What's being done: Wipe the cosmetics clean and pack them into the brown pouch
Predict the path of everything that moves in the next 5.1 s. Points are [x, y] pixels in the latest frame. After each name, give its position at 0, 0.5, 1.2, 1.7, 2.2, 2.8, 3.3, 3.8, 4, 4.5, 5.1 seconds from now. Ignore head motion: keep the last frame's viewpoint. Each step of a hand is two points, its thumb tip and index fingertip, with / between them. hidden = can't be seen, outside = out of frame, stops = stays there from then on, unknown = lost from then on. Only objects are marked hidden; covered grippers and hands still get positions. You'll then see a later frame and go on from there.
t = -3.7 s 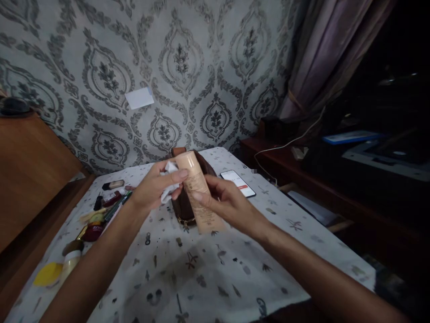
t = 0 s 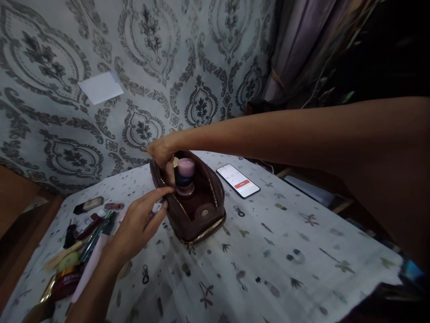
peach cosmetic tube: [169, 172] [169, 171] [170, 170] [173, 176] [172, 174] [173, 175] [171, 171] [172, 171] [172, 169] [112, 140] [142, 149]
crumpled white wipe: [157, 206] [159, 206] [155, 166] [163, 162] [162, 157] [165, 155] [161, 154] [158, 152] [155, 151] [57, 129] [114, 157]
left hand: [167, 203]/[173, 191] [169, 201]/[176, 190] [169, 169]/[163, 159] [175, 169]/[169, 167] [174, 166]/[168, 165] [176, 167]/[172, 163] [173, 163]/[169, 161] [173, 163]/[166, 159] [171, 160]/[163, 157] [111, 140]/[89, 123] [146, 157]/[129, 135]

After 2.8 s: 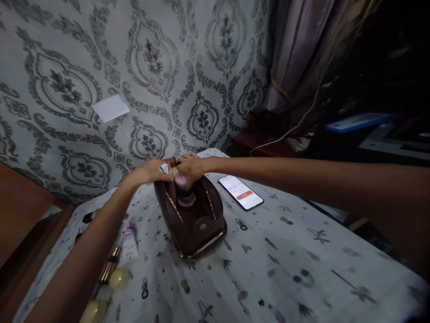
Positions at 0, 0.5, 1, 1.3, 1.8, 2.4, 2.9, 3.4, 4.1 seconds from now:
peach cosmetic tube: [171, 187] [169, 184] [169, 184] [169, 182] [113, 160] [138, 167] [157, 163] [156, 164] [153, 166]
crumpled white wipe: [164, 168] [160, 167] [156, 166] [154, 165] [68, 154] [113, 175] [141, 169] [139, 170] [135, 171]
left hand: [174, 179]/[171, 175] [171, 176]/[168, 174] [170, 176]/[165, 172] [168, 174]/[162, 170] [111, 160]/[95, 146] [142, 174]/[127, 155] [159, 170]/[149, 152] [158, 170]/[147, 153] [154, 172]/[143, 153]

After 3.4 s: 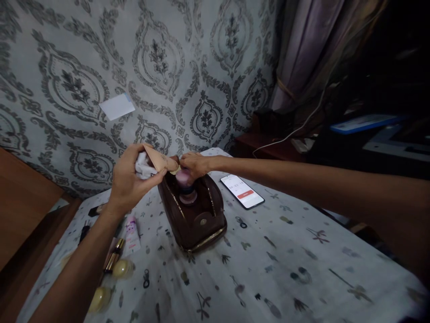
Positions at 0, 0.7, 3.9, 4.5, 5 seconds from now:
peach cosmetic tube: [160, 161] [158, 162] [135, 175] [137, 174] [137, 172]
crumpled white wipe: [144, 165] [140, 166] [100, 186] [104, 185] [101, 183]
left hand: [162, 167]/[152, 150] [158, 168]/[148, 150] [129, 182]/[116, 164] [131, 182]/[120, 164] [134, 180]/[119, 162]
right hand: [188, 185]/[183, 171] [187, 184]/[180, 171] [184, 177]/[177, 173] [184, 187]/[173, 174] [185, 185]/[173, 175]

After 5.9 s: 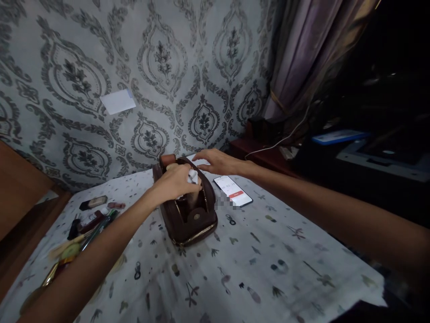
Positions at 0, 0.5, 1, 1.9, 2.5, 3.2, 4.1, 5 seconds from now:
peach cosmetic tube: [192, 196] [190, 185] stops
crumpled white wipe: [193, 177] [173, 168] [122, 212] [124, 258] [124, 262] [127, 260] [56, 247] hidden
left hand: [197, 186]/[195, 181] [190, 175]/[184, 161] [139, 205]/[138, 202] [130, 255]/[133, 257] [135, 253]/[137, 256] [133, 255]/[136, 256] [67, 238]/[69, 235] unknown
right hand: [198, 167]/[191, 161] [210, 160]/[202, 155] [201, 180]/[194, 179] [122, 229]/[124, 233] [131, 227]/[128, 230] [129, 227]/[127, 230] [130, 227]/[128, 228] [125, 228]/[118, 224]

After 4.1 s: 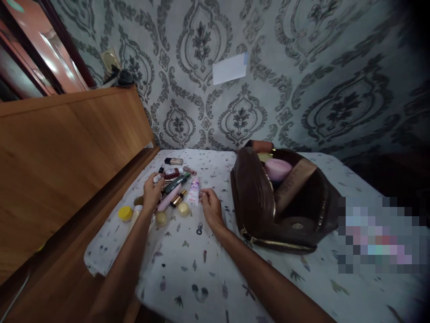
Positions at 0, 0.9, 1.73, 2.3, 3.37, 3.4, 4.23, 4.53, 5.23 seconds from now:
crumpled white wipe: [157, 179] hidden [199, 204] [190, 204] [199, 212] [199, 212] [204, 211] [190, 221] [201, 224]
dark red bottle with white cap: [172, 175] hidden [209, 213] [209, 225] [211, 220] [211, 220] [217, 212] [211, 219] [217, 218]
right hand: [204, 194]/[200, 193] [204, 192]/[198, 186] [208, 208]/[203, 214] [200, 234]/[204, 218] [212, 216]/[210, 213] [213, 216]/[210, 213] [220, 211]/[217, 204] [220, 219]/[212, 203] [206, 222]/[213, 207]

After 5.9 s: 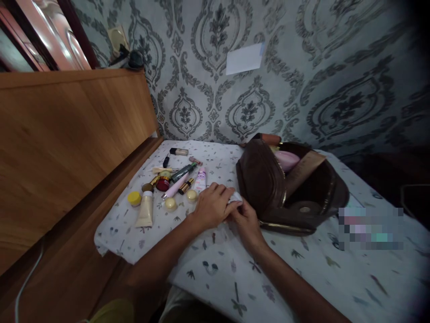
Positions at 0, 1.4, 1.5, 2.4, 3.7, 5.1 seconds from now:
crumpled white wipe: [234, 197] [220, 213] [219, 215] [276, 191] [307, 191] [283, 182]
dark red bottle with white cap: [229, 206] [253, 203] [250, 201] [301, 141] [294, 143] [286, 148]
right hand: [224, 202]/[226, 199] [254, 207]/[249, 197] [283, 206]/[278, 196] [309, 135]/[303, 132] [298, 137]/[292, 130] [294, 141]/[286, 135]

